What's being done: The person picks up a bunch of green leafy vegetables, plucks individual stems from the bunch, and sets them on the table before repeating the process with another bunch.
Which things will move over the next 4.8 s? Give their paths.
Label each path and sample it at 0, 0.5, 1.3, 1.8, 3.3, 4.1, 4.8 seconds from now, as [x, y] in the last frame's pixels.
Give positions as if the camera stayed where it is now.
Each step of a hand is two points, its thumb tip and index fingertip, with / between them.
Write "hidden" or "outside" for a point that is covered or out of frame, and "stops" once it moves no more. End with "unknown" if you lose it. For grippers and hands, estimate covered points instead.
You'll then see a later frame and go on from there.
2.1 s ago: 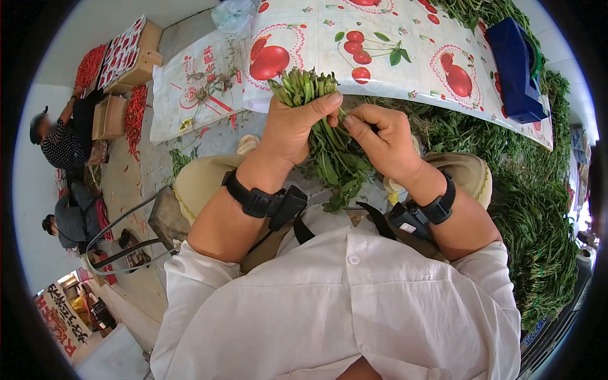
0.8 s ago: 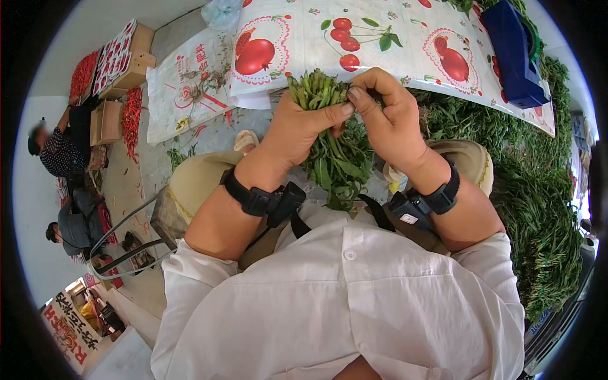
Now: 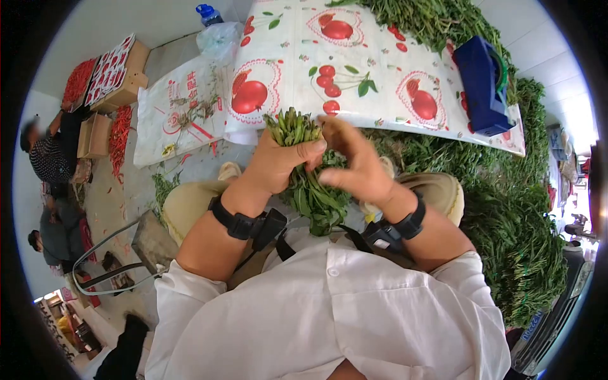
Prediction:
bundle of leafy greens with aligned stems: [304, 169] [306, 169] [323, 188] [322, 204] [293, 261] [309, 199] [299, 158]
left hand: [322, 141]/[317, 146] [322, 152]/[315, 145] [348, 189]/[339, 113] [350, 201]/[348, 187] [115, 255]/[144, 255] [333, 213]/[331, 194] [331, 178]/[332, 166]
right hand: [318, 178]/[324, 118] [308, 192]/[312, 169] [319, 213]/[320, 163] [317, 220]/[317, 164] [373, 187]/[370, 171] [416, 65]/[410, 56] outside

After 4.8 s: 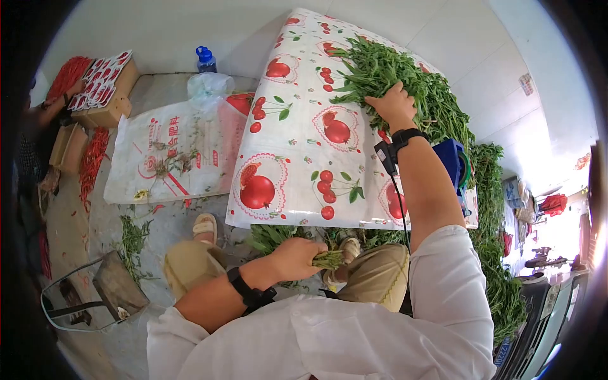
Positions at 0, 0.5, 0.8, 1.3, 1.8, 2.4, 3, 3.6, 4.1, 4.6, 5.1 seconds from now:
large loose bunch of leafy greens: [380, 74] [381, 73] [374, 77] [323, 103] [320, 111] [317, 106] [303, 130] [302, 130] [301, 111] [310, 115] [310, 115]
right hand: [370, 100]/[402, 86] [382, 101]/[393, 89] [378, 106]/[386, 90] [356, 156]/[356, 117] [344, 169]/[362, 108] [364, 154]/[363, 112] [375, 159]/[362, 120] [358, 172]/[347, 146] [354, 146]/[348, 115] [383, 158]/[380, 140] [374, 164]/[373, 150]

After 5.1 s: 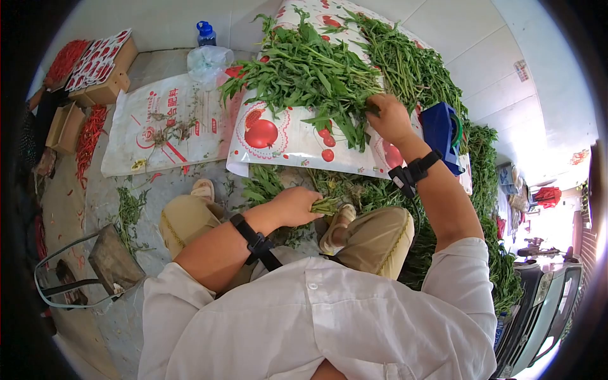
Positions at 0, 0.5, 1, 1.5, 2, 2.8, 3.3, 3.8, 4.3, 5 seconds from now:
bundle of leafy greens with aligned stems: [287, 197] [287, 197] [286, 198] [284, 206] [326, 184] [324, 157] [318, 164] [314, 166] [319, 173] [325, 175]
small sprig of leafy green stems: [350, 119] [350, 119] [357, 134] [356, 217] [359, 182] [347, 152] [342, 161] [347, 170] [350, 168] [350, 180]
left hand: [321, 217]/[317, 205] [322, 217]/[316, 205] [320, 217]/[313, 206] [302, 193]/[298, 192] [348, 166]/[345, 156] [339, 140]/[333, 128] [331, 146]/[323, 132] [326, 143]/[320, 140] [333, 159]/[327, 150] [334, 157]/[331, 147]
right hand: [371, 114]/[369, 101] [369, 139]/[372, 118] [366, 146]/[373, 132] [375, 215]/[364, 209] [361, 160]/[361, 146] [364, 132]/[355, 123] [353, 144]/[346, 144] [389, 150]/[378, 148] [355, 145]/[348, 138] [345, 151]/[341, 147]

